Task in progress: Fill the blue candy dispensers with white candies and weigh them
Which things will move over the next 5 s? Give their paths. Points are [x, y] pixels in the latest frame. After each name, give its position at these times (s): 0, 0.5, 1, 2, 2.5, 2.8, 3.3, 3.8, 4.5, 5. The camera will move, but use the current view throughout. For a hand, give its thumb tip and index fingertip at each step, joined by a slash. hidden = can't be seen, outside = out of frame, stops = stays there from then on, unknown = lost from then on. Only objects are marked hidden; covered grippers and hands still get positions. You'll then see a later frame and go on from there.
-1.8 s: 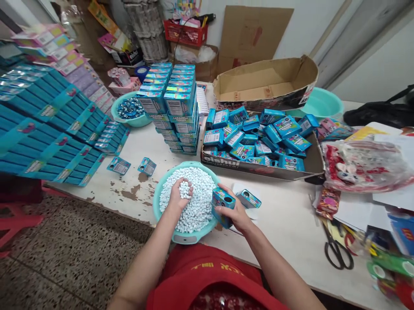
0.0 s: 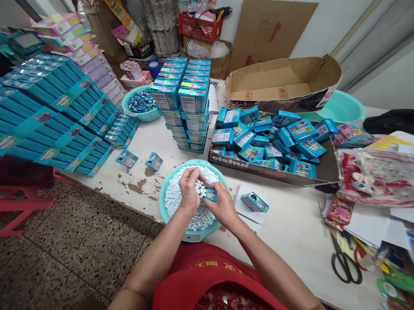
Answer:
blue candy dispenser: [255, 202] [255, 202] [255, 202] [255, 202] [255, 202] [255, 202] [255, 202] [255, 202] [246, 181] [229, 200]
blue candy dispenser: [210, 195] [210, 195] [223, 196] [206, 195] [209, 194] [209, 194] [207, 195] [216, 205] [267, 204] [261, 201]
left hand: [199, 169]/[200, 175] [204, 168]/[205, 172] [209, 184]/[207, 180] [193, 169]/[194, 177] [196, 164]/[198, 173] [198, 166]/[199, 174] [200, 166]/[201, 172] [205, 164]/[205, 165] [250, 188]/[251, 176] [204, 175]/[218, 180]
right hand: [208, 197]/[207, 189] [207, 197]/[205, 189] [217, 199]/[220, 189] [204, 197]/[203, 188] [207, 195]/[205, 186] [208, 196]/[207, 186] [205, 196]/[204, 187] [210, 211]/[213, 197] [265, 204]/[269, 200] [227, 207]/[231, 199]

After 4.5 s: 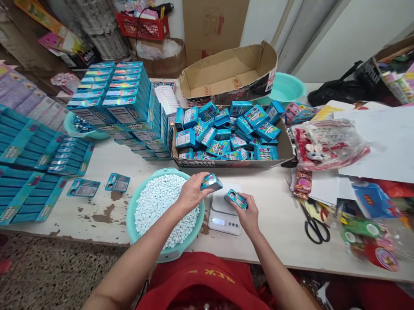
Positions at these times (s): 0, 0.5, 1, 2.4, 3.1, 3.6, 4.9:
blue candy dispenser: [211, 183] [198, 208] [196, 208] [133, 190] [112, 195] [112, 200] [112, 200]
blue candy dispenser: [237, 200] [226, 200] [226, 200] hidden [234, 199] [218, 202] [219, 201]
left hand: [214, 190]/[213, 177] [163, 190]/[181, 190] [169, 190]/[177, 193] [130, 194]/[121, 189] [129, 194]/[123, 195] [170, 194]/[167, 202] [170, 190]/[168, 194]
right hand: [234, 200]/[239, 194] [192, 218]/[197, 206] [190, 216]/[195, 206] [206, 190]/[210, 177] [230, 204]/[241, 192] [214, 206]/[220, 199] [215, 205]/[220, 196]

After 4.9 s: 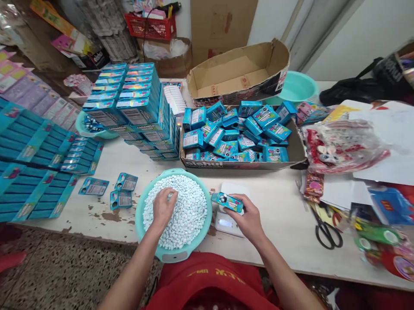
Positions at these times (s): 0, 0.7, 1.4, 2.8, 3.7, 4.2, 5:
blue candy dispenser: [228, 203] [239, 200] [239, 200] [128, 172] [131, 182] stops
blue candy dispenser: [193, 139] [193, 139] [193, 139] [190, 142] [224, 199] [217, 212] [191, 211]
left hand: [178, 192]/[176, 195] [179, 191]/[178, 193] [211, 191]/[212, 194] [131, 177]/[123, 174] [183, 195]/[178, 192] [168, 190]/[172, 195] [161, 194]/[163, 198]
right hand: [224, 207]/[229, 198] [242, 214]/[252, 197] [253, 230]/[255, 221] [189, 150]/[186, 137] [230, 193]/[207, 189] [218, 202]/[203, 199] [181, 219]/[185, 211]

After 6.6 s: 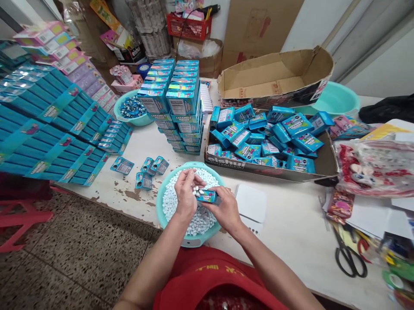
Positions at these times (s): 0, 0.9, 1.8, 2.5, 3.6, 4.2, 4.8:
blue candy dispenser: [206, 196] [227, 203] [203, 200] [207, 199] [252, 199] [256, 201] [256, 202]
left hand: [192, 171]/[194, 173] [207, 188]/[204, 191] [186, 176]/[190, 184] [192, 171]/[195, 175] [206, 187]/[203, 183] [196, 178]/[195, 183] [188, 173]/[188, 180]
right hand: [203, 202]/[207, 194] [224, 206]/[229, 198] [201, 203]/[204, 195] [205, 202]/[209, 193] [248, 201]/[255, 196] [280, 208]/[283, 206] [268, 206]/[272, 200]

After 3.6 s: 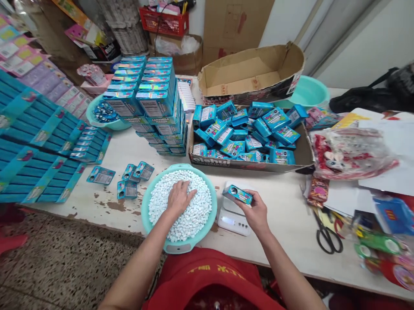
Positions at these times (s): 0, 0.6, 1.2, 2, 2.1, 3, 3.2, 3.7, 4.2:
blue candy dispenser: [239, 195] [242, 196] [243, 198] [198, 199] [196, 199] [241, 201] stops
left hand: [193, 188]/[190, 184] [182, 181]/[181, 186] [172, 176]/[173, 184] [179, 174]/[182, 187] [178, 174]/[181, 187] [186, 184]/[185, 185] [187, 186]/[186, 187] [189, 188]/[188, 188] [196, 187]/[190, 185]
right hand: [234, 199]/[241, 192] [265, 201]/[268, 199] [254, 200]/[257, 194] [194, 204]/[198, 195] [193, 204]/[197, 194] [240, 203]/[244, 197] [245, 205]/[251, 195] [276, 192]/[279, 187] [251, 152]/[262, 143]

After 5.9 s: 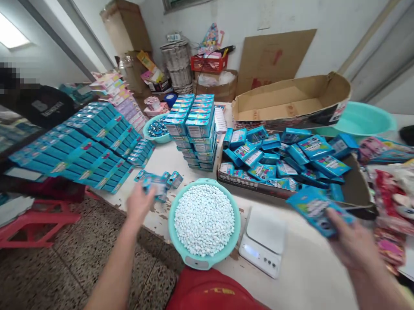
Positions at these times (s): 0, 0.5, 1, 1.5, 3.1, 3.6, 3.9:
blue candy dispenser: [154, 186] [147, 193] stops
blue candy dispenser: [319, 210] [256, 222] [265, 239] [228, 226] hidden [231, 221] [219, 220]
left hand: [156, 188]/[148, 185] [150, 190]/[138, 188] [205, 208]/[200, 200] [205, 197]/[204, 201] [206, 197]/[206, 196] [211, 201]/[208, 202] [201, 197]/[203, 199]
right hand: [322, 205]/[324, 207] [257, 222]/[263, 219] [266, 234]/[271, 230] [220, 228]/[227, 219] unknown

